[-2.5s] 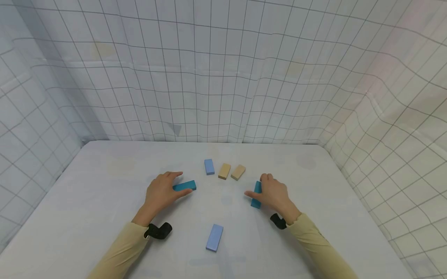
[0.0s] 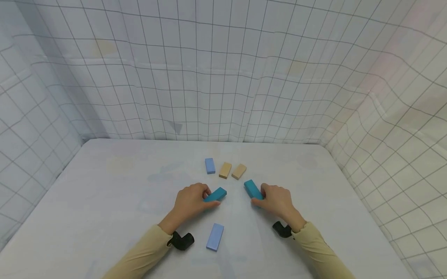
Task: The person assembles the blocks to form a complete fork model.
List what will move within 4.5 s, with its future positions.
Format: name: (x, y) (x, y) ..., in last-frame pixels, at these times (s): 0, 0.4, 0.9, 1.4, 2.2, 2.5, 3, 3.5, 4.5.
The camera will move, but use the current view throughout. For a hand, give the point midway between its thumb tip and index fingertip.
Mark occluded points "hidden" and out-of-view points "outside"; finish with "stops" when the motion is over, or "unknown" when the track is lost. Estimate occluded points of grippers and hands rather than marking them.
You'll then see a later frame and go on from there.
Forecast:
teal rectangular block: (215, 196) (219, 199) (220, 204) (224, 207) (226, 207) stops
teal rectangular block: (254, 191) (252, 192) (250, 190) (247, 188) (242, 186) (237, 185) (230, 186) (229, 187) (226, 188)
left hand: (207, 201) (212, 204) (214, 204) (215, 204) (217, 213) (219, 214) stops
right hand: (252, 200) (250, 200) (248, 199) (245, 197) (239, 192) (235, 190) (227, 188) stops

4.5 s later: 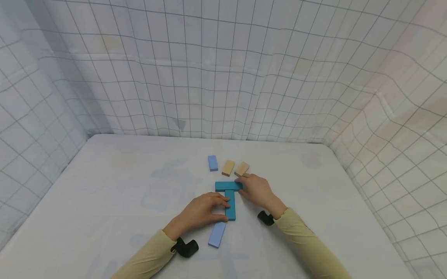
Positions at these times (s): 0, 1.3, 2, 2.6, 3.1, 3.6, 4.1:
right hand: (231, 187) (230, 187) (231, 187) (230, 187) (223, 205) (212, 226) (207, 234)

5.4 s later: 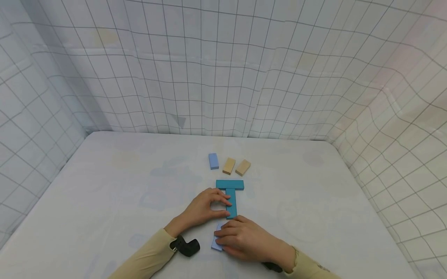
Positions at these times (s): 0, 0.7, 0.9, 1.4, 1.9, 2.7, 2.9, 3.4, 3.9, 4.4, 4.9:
long light blue block: (219, 237) (224, 240) (226, 240) (226, 241) (228, 240) (230, 238) (230, 238) (232, 233) stops
right hand: (213, 246) (217, 250) (218, 250) (221, 252) (222, 252) (222, 254) (223, 251) (227, 245) stops

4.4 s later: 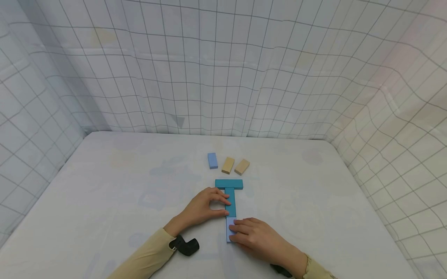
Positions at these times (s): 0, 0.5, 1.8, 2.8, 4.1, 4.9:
left hand: (223, 209) (223, 210) (223, 210) (223, 219) unknown
right hand: (226, 242) (226, 241) (225, 240) (226, 239) (226, 239) (233, 216)

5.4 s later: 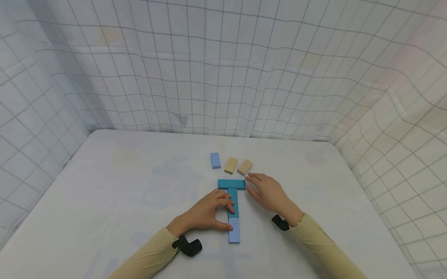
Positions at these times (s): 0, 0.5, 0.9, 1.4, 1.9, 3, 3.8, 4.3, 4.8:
right hand: (238, 183) (237, 174) (237, 175) (238, 176) (240, 170) (240, 174) stops

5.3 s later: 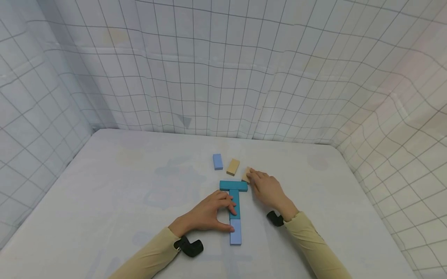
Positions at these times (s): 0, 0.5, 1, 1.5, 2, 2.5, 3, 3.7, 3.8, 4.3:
right hand: (243, 178) (237, 174) (230, 174) (231, 177) (230, 180) (230, 181) stops

